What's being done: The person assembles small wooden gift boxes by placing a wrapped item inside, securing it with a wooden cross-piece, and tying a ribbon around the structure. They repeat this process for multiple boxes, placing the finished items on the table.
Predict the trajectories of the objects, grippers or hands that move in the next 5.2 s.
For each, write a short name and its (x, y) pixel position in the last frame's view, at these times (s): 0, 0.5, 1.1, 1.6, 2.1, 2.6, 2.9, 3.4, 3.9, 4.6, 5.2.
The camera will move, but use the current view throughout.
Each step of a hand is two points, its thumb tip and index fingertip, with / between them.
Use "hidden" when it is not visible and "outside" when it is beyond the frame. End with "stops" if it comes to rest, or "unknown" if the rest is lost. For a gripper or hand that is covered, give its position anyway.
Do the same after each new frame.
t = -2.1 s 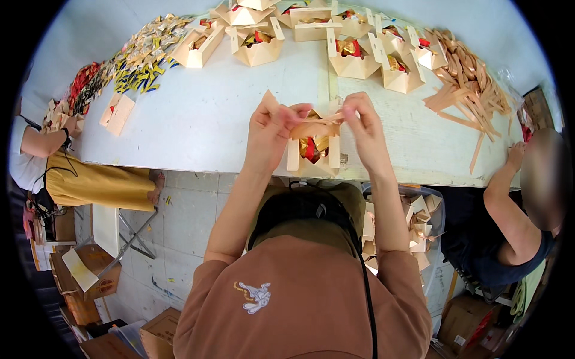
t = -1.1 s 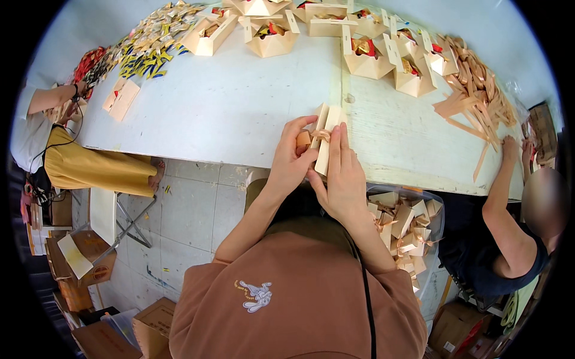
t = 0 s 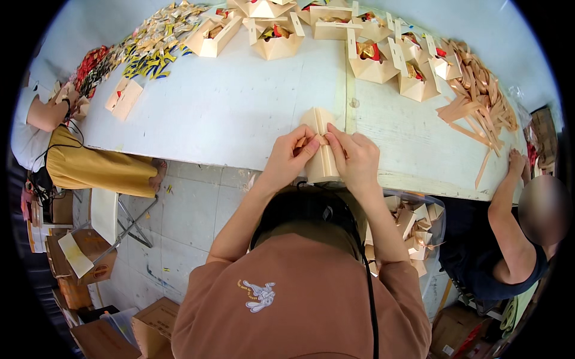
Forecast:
beige gift box with candies: (320, 145) (321, 148) (321, 148) (327, 152) (320, 153) (325, 151) (323, 151) (348, 155) (459, 185) hidden hidden
peach satin ribbon: (321, 139) (324, 147) (325, 142) (335, 130) (328, 145) (329, 146) (328, 148) (348, 151) (467, 183) hidden hidden
beige gift box with candies: (418, 81) (418, 81) (418, 81) (418, 81) (418, 81) (418, 81) (418, 81) (418, 81) (418, 81) (416, 92) (378, 132)
left hand: (319, 143)/(312, 150) (322, 157)/(316, 163) (305, 160)/(305, 160) (322, 150)/(336, 139) (320, 144)/(305, 140) (327, 147)/(308, 142) (326, 151)/(311, 144) (323, 158)/(307, 151) (336, 179)/(339, 167) (329, 168)/(331, 165) (377, 188)/(386, 155)
right hand: (334, 137)/(332, 129) (340, 137)/(339, 140) (358, 147)/(355, 139) (354, 105)/(349, 102) (335, 171)/(337, 152) (333, 153)/(340, 147) (326, 159)/(333, 155) (374, 148)/(373, 156) (482, 194)/(477, 198) (430, 108)/(432, 108) (449, 132)/(458, 121)

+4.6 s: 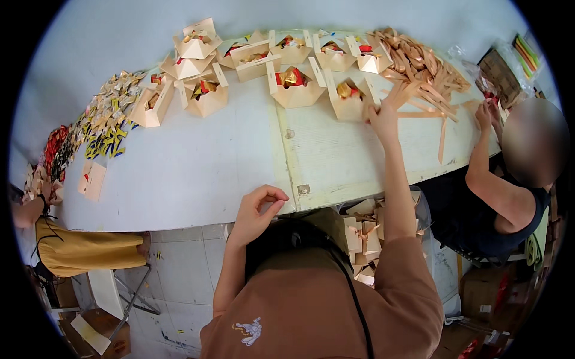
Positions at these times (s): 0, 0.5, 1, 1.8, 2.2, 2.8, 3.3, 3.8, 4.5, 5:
beige gift box with candies: (350, 99) (306, 161) (276, 164) (237, 152) (240, 153) (235, 157) (256, 166) stops
peach satin ribbon: (422, 115) (426, 117) (389, 133) (344, 140) (343, 139) (338, 135) (323, 139) (314, 145) (316, 148) (254, 155)
left hand: (284, 202)/(285, 199) (329, 208)/(325, 177) (310, 184)/(312, 169) (247, 159)/(249, 153) (254, 162)/(255, 153) (273, 156)/(272, 149) (209, 144)/(202, 141) (237, 169)/(233, 150) (239, 167)/(233, 147) (174, 182)/(170, 172)
right hand: (371, 108)/(373, 106) (398, 123)/(403, 109) (345, 143)/(342, 129) (272, 154)/(276, 160) (274, 149)/(277, 155) (280, 147)/(280, 162) (264, 126)/(269, 118) (239, 154)/(246, 155) (239, 158)/(244, 158) (281, 141)/(297, 120)

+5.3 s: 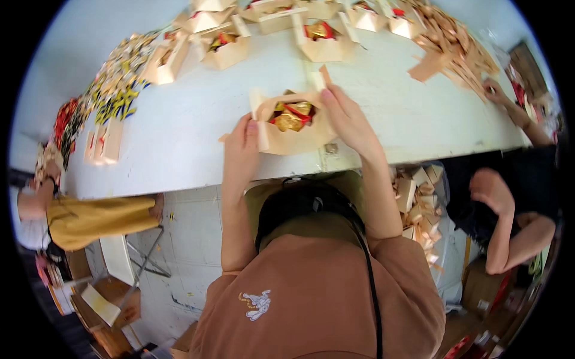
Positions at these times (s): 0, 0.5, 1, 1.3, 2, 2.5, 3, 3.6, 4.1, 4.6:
beige gift box with candies: (292, 121) (279, 122) (291, 129) (300, 134) (305, 142) (304, 135) (301, 129) (300, 129) (298, 130) (299, 133)
peach satin ribbon: (287, 99) (280, 110) (285, 110) (289, 96) (306, 108) (296, 112) (295, 121) (290, 120) (292, 117) (296, 124)
left hand: (250, 122)/(253, 116) (223, 129)/(224, 134) (253, 93)/(256, 84) (301, 99)/(301, 93) (306, 121)/(297, 117) (267, 117)/(265, 125) (294, 141)/(283, 127) (295, 136)/(282, 130) (291, 127)/(282, 115) (224, 118)/(235, 145)
right hand: (325, 92)/(324, 91) (320, 99)/(327, 106) (336, 77)/(341, 81) (291, 91)/(293, 87) (316, 77)/(291, 77) (336, 71)/(329, 83) (302, 163)/(318, 107) (310, 157)/(304, 119) (307, 124)/(304, 109) (359, 100)/(354, 101)

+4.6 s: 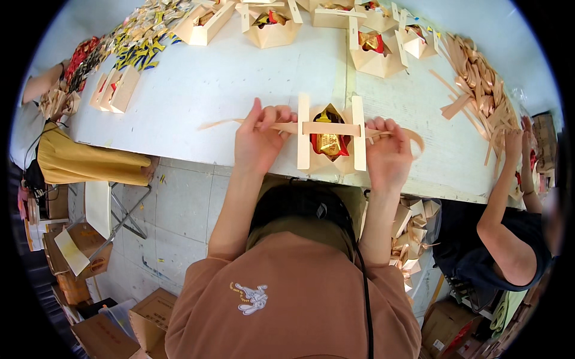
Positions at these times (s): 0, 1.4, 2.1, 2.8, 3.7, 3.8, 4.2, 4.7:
beige gift box with candies: (331, 139) (328, 140) (317, 145) (316, 150) (331, 142) (331, 142) (328, 146) (335, 141)
peach satin ribbon: (331, 129) (332, 139) (317, 132) (341, 94) (345, 115) (343, 107) (333, 121) (339, 136)
left hand: (258, 99)/(261, 130) (322, 146)/(312, 131) (259, 96)/(272, 107) (348, 101)/(349, 122) (346, 104)/(348, 87) (344, 100)/(341, 85) (270, 73)/(292, 101) (336, 167)/(342, 150)
right hand: (396, 125)/(391, 125) (351, 149)/(346, 123) (404, 122)/(394, 113) (352, 87)/(355, 106) (348, 93)/(342, 101) (354, 93)/(350, 97) (379, 103)/(374, 113) (355, 148)/(357, 139)

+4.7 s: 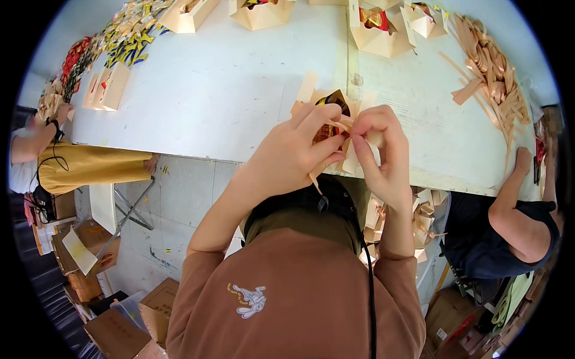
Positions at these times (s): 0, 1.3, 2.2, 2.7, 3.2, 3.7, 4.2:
beige gift box with candies: (334, 130) (325, 133) (325, 130) (319, 136) (316, 138) (310, 137) (308, 136)
peach satin ribbon: (340, 124) (326, 129) (318, 128) (321, 136) (324, 131) (312, 134) (312, 133)
left hand: (337, 158)/(343, 140) (255, 96)/(262, 97) (316, 134)/(313, 104) (309, 134)/(317, 108) (295, 139)/(296, 137) (290, 150)/(289, 145) (297, 150)/(298, 148)
right hand: (357, 137)/(360, 128) (405, 129)/(403, 116) (310, 179)/(336, 117) (346, 141)/(344, 118) (364, 142)/(367, 128) (321, 136)/(327, 131) (329, 122)/(330, 126)

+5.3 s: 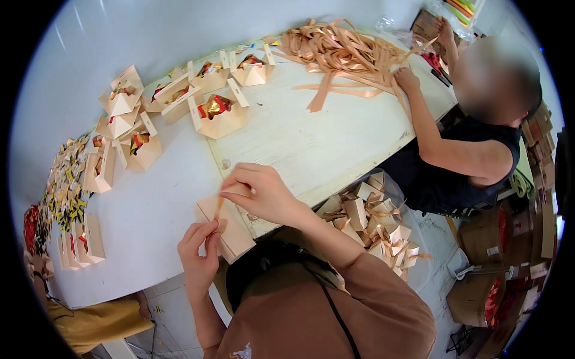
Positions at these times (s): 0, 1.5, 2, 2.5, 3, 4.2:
beige gift box with candies: (226, 229) (230, 227) (318, 166) (389, 88) (374, 102) hidden
peach satin ribbon: (220, 214) (232, 223) (323, 171) (388, 83) (378, 97) hidden
beige gift box with candies: (219, 114) (219, 114) (219, 114) (219, 114) (219, 114) (180, 167)
left hand: (214, 233)/(214, 224) (229, 225)/(213, 223) (258, 223)/(241, 196) (211, 190)/(201, 167) (215, 192)/(208, 174) (218, 167)/(209, 150)
right hand: (225, 191)/(228, 189) (238, 219)/(241, 216) (348, 141)/(348, 144) (366, 98)/(376, 81) (373, 101)/(384, 93) (296, 113)/(287, 105)

